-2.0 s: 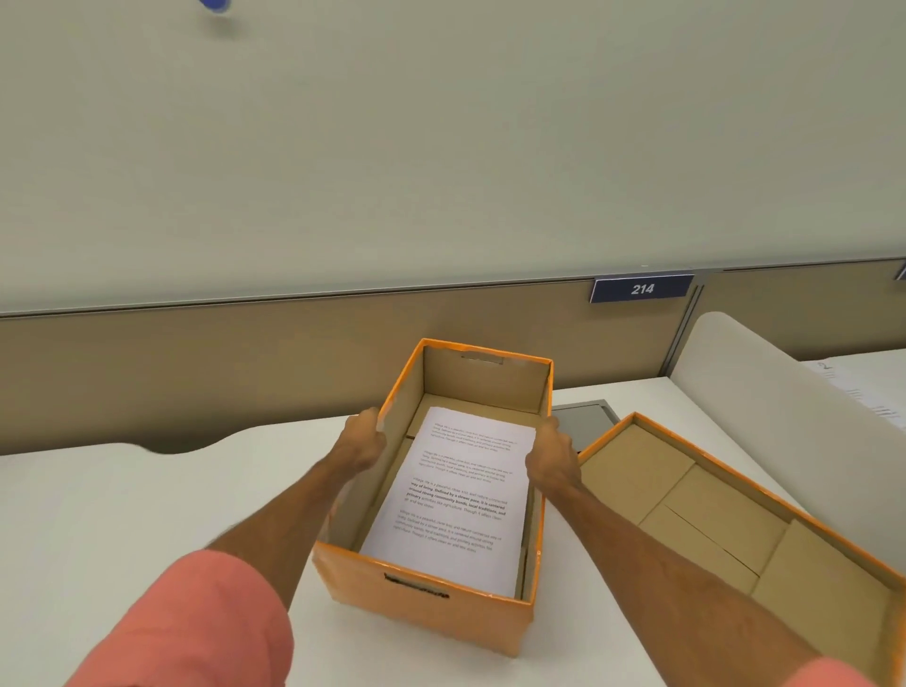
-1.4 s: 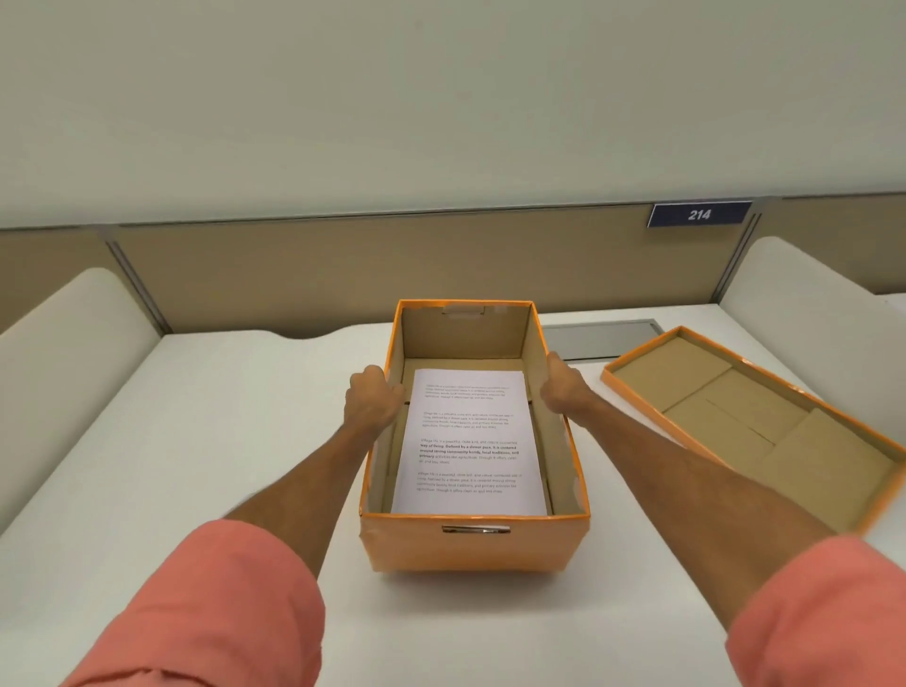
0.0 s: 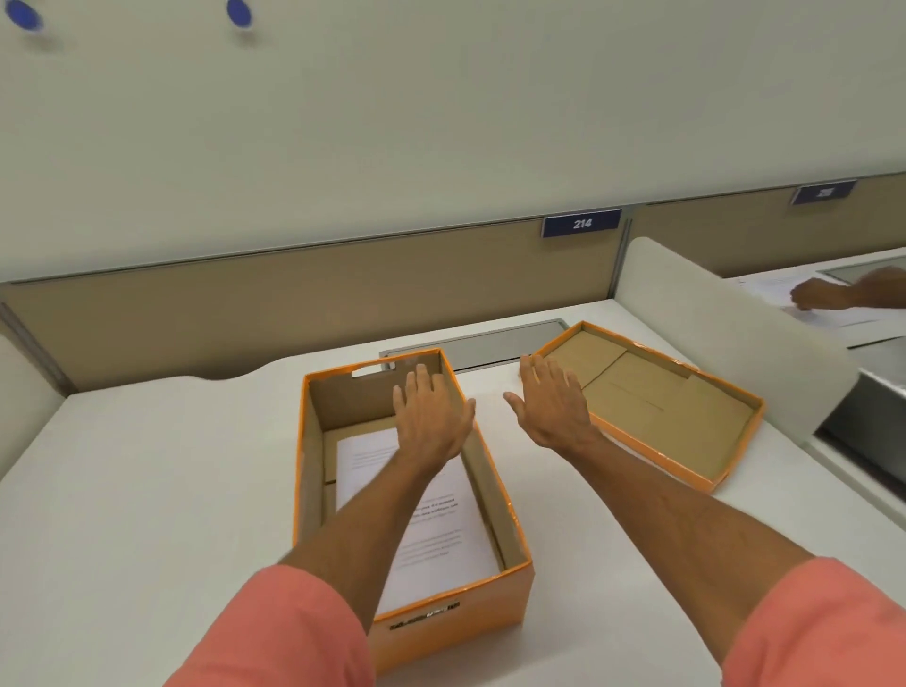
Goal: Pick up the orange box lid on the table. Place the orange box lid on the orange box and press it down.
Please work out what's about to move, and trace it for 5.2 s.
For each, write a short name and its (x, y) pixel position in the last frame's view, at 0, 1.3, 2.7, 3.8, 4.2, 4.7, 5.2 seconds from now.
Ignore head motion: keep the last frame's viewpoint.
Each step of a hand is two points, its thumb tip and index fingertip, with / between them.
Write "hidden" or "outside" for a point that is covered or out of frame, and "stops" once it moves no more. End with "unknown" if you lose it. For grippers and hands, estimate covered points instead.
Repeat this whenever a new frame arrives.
orange box lid: (651, 401) (640, 408) (426, 336) (362, 305) (365, 395) (394, 447) (394, 453)
left hand: (477, 397)/(442, 375) (593, 409)/(554, 390) (365, 295)/(320, 286) (267, 326)/(264, 325) (289, 393)/(267, 379) (325, 442)/(305, 425) (326, 449)/(303, 430)
right hand: (512, 389)/(530, 355) (675, 370)/(670, 358) (363, 347)/(349, 346) (411, 231)/(406, 218) (423, 354)/(426, 340) (451, 404)/(455, 400) (441, 408)/(467, 379)

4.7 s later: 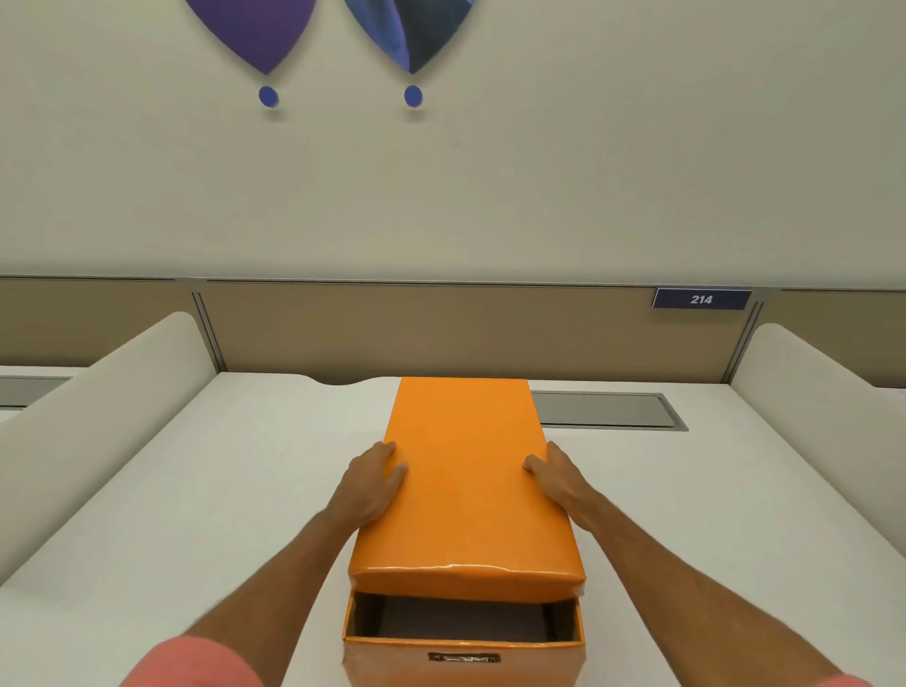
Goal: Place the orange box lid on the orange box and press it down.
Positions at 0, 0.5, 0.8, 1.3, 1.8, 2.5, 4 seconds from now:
orange cardboard box with papers: (464, 630) (464, 630) (464, 630) (464, 630) (464, 630) (451, 685) (463, 652)
orange box lid: (464, 484) (463, 490) (463, 494) (465, 515) (465, 519) (469, 530) (465, 516)
left hand: (405, 463)/(390, 443) (404, 470)/(389, 447) (404, 477)/(387, 453) (401, 499)/(383, 471) (402, 510)/(384, 480) (437, 450)/(406, 414) (447, 473)/(410, 431)
right hand: (527, 456)/(532, 454) (517, 458)/(548, 436) (515, 467)/(551, 442) (518, 489)/(554, 460) (515, 499)/(551, 465) (494, 452)/(529, 420) (487, 458)/(517, 425)

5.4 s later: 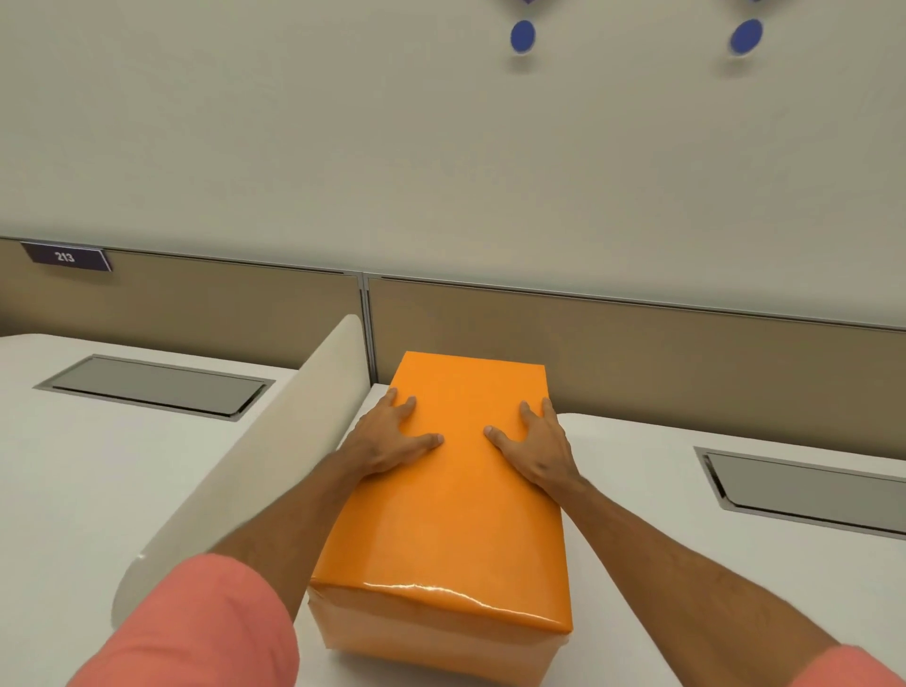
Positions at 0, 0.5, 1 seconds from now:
orange cardboard box with papers: (436, 635) (396, 575) (396, 572)
orange box lid: (456, 489) (418, 455) (421, 449)
left hand: (441, 437)/(410, 394) (406, 411)/(384, 375) (403, 407)/(395, 378)
right hand: (485, 428)/(527, 402) (448, 405)/(486, 383) (419, 414)/(452, 385)

